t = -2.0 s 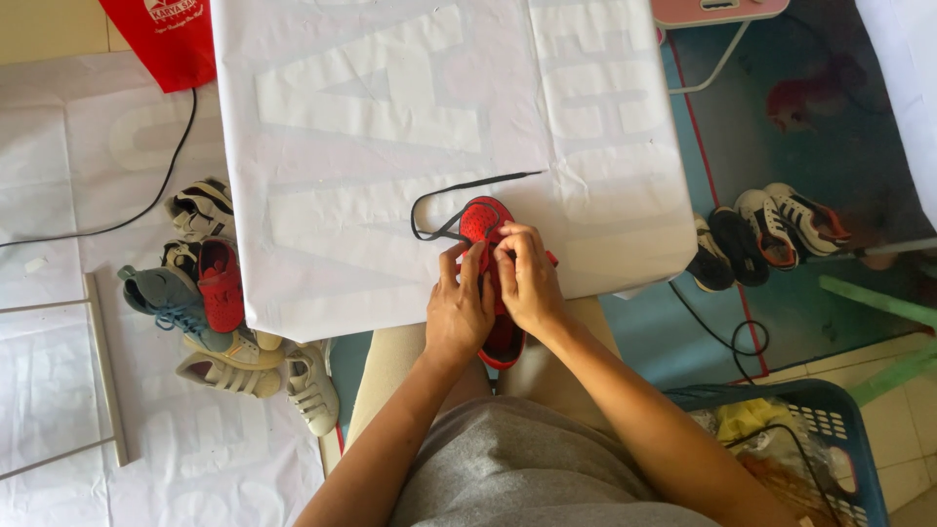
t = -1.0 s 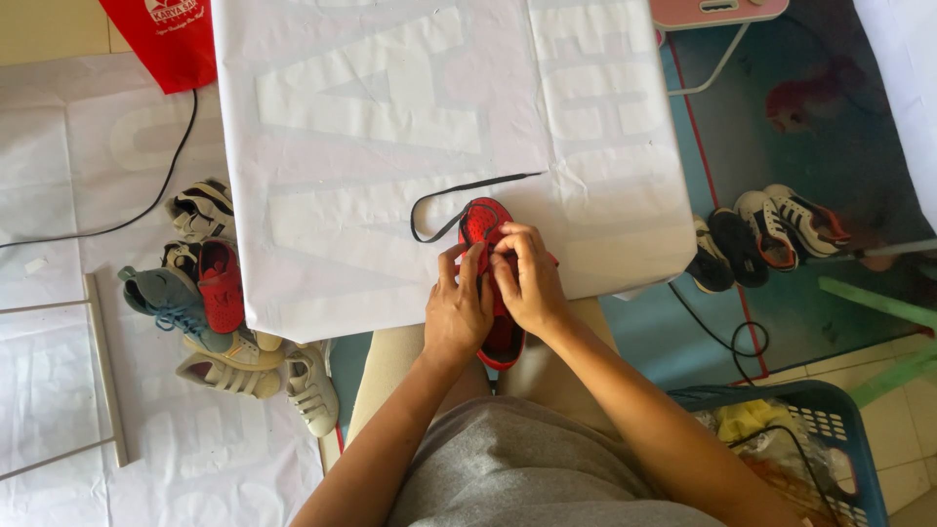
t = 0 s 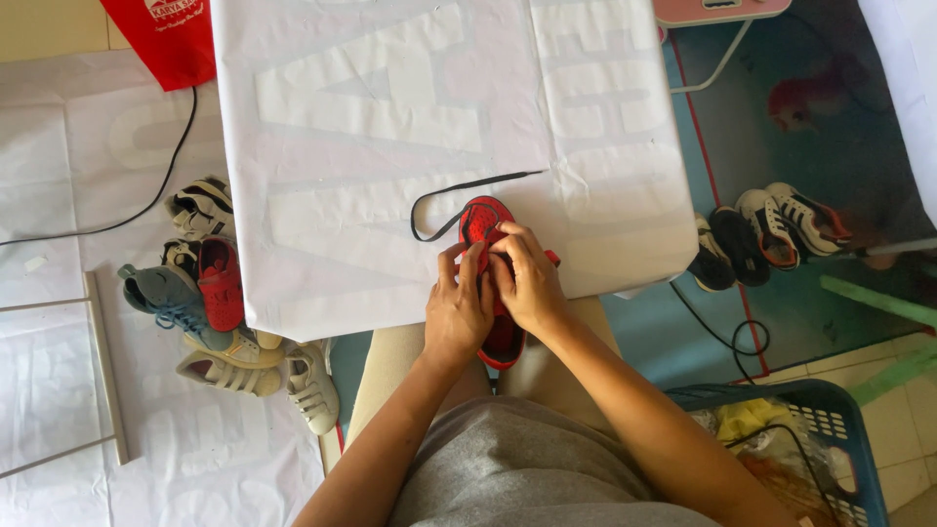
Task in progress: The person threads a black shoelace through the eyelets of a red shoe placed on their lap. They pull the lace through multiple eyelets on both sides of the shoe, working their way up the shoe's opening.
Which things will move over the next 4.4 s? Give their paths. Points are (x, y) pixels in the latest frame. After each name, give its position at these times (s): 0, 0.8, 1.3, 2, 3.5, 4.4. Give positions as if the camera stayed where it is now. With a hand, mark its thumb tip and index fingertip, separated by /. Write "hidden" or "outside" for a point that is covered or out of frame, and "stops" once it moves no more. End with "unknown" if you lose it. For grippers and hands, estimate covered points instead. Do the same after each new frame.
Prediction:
left hand: (486, 277)/(483, 243) (490, 278)/(482, 242) (487, 278)/(474, 238) (485, 277)/(466, 239) (484, 280)/(471, 238) (485, 278)/(461, 237)
right hand: (492, 256)/(494, 252) (500, 249)/(501, 250) (490, 255)/(498, 243) (514, 243)/(511, 246) (494, 254)/(499, 248) (489, 261)/(495, 254)

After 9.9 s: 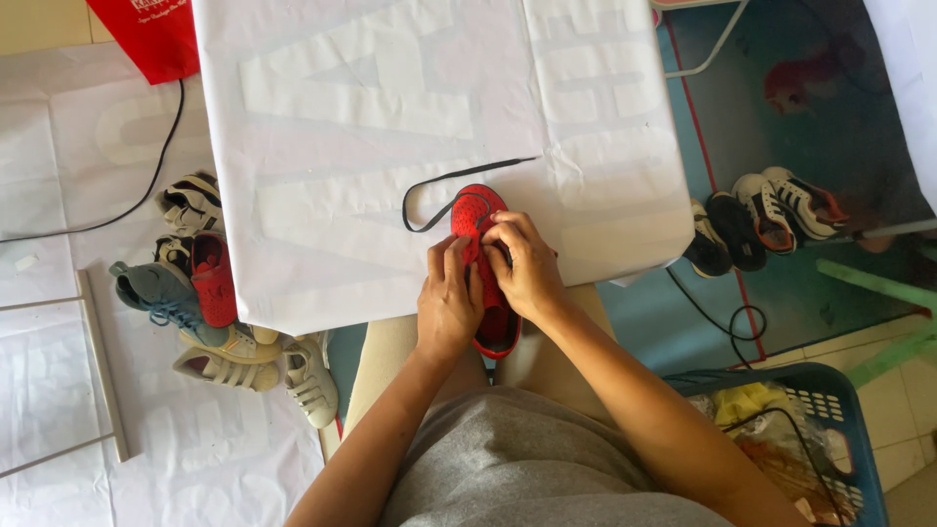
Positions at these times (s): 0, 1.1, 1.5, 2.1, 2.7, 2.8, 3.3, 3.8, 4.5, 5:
black shoelace: (436, 217) (436, 217) (437, 217) (436, 217) (437, 217) (439, 218) (441, 215) (447, 243) (436, 218) (448, 254)
left hand: (476, 266)/(470, 240) (474, 267)/(468, 236) (476, 268)/(464, 236) (476, 268)/(465, 238) (483, 269)/(467, 236) (481, 247)/(473, 238) (460, 242)/(458, 243) (424, 253)/(427, 253) (468, 253)/(466, 217) (438, 266)/(436, 265)

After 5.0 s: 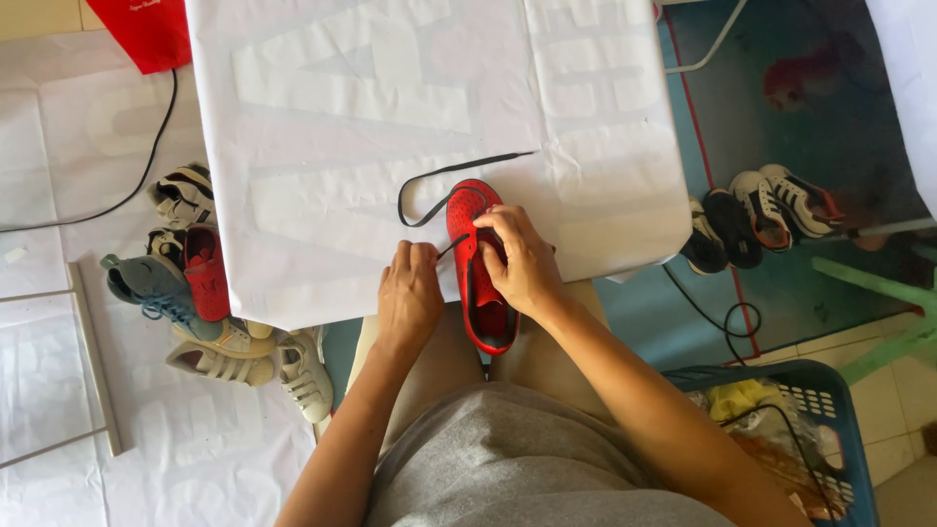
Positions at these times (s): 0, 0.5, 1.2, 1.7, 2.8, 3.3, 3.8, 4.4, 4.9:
black shoelace: (447, 247) (434, 235) (445, 251) (440, 241) (450, 227) (458, 232) (434, 208) (441, 238) (435, 201)
left hand: (436, 260)/(434, 259) (407, 234)/(415, 231) (414, 266)/(417, 258) (408, 255)/(415, 271) (439, 272)/(423, 245) (458, 250)/(456, 214) (457, 241)/(455, 242) (391, 239)/(402, 244) (457, 259)/(451, 246)
right hand: (483, 245)/(477, 224) (484, 246)/(483, 228) (491, 248)/(483, 219) (492, 247)/(487, 218) (512, 216)/(508, 208) (527, 211)/(535, 180) (474, 251)/(482, 228) (483, 247)/(500, 212) (484, 251)/(503, 211)

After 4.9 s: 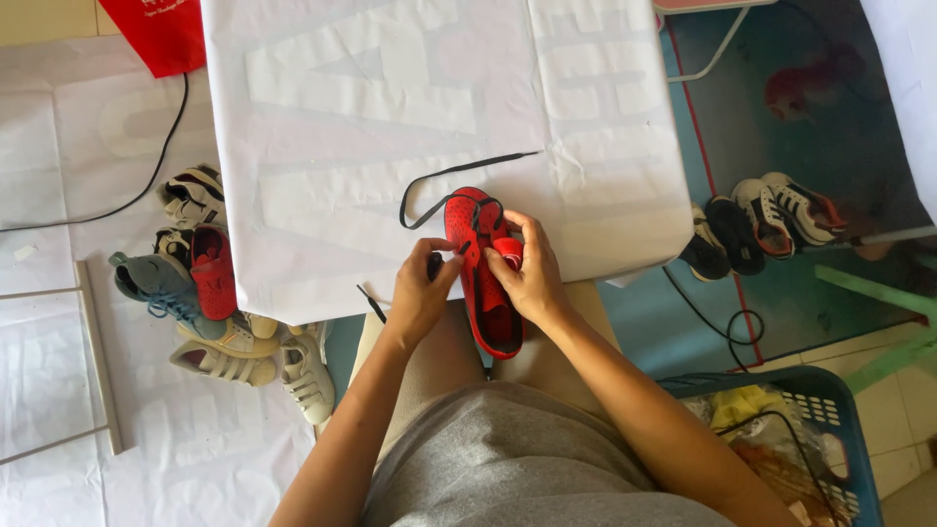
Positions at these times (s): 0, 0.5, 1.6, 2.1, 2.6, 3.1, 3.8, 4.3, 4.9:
black shoelace: (439, 205) (460, 201) (461, 203) stops
left hand: (460, 261)/(454, 249) (489, 279)/(464, 243) stops
right hand: (486, 253)/(505, 215) (483, 256)/(486, 242) (486, 225)/(499, 224) (497, 225)/(504, 227) (484, 243)/(493, 238) (480, 246)/(494, 236) (482, 247)/(498, 236) (484, 254)/(494, 244) (483, 254)/(502, 248)

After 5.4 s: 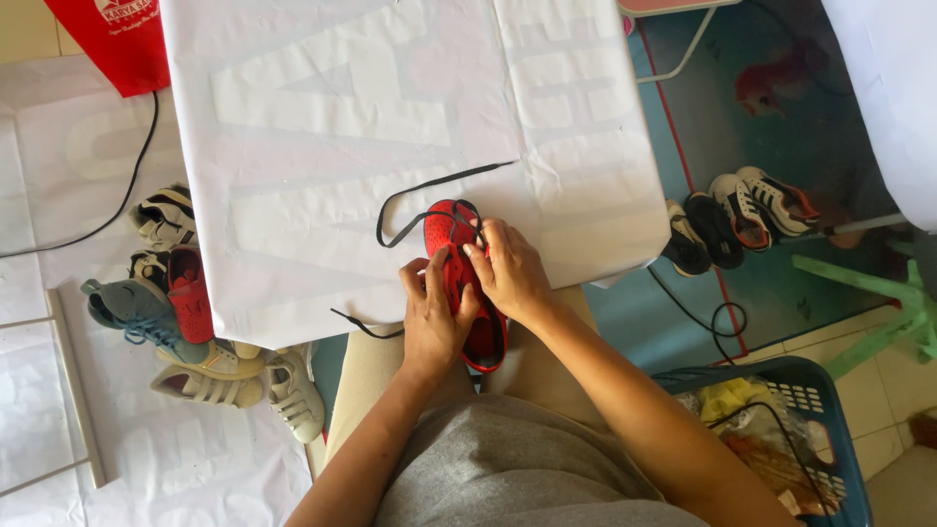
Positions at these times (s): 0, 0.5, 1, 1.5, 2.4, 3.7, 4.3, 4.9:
left hand: (470, 289)/(446, 250) (471, 290)/(445, 248) (470, 291)/(445, 249) (471, 292)/(445, 250) (473, 290)/(447, 249) (471, 289)/(446, 248) (477, 291)/(448, 247) (438, 275)/(438, 267)
right hand: (465, 246)/(478, 239) (460, 256)/(473, 249) (471, 251)/(478, 246) (465, 260)/(477, 245) (464, 254)/(469, 241) (453, 263)/(477, 234) stops

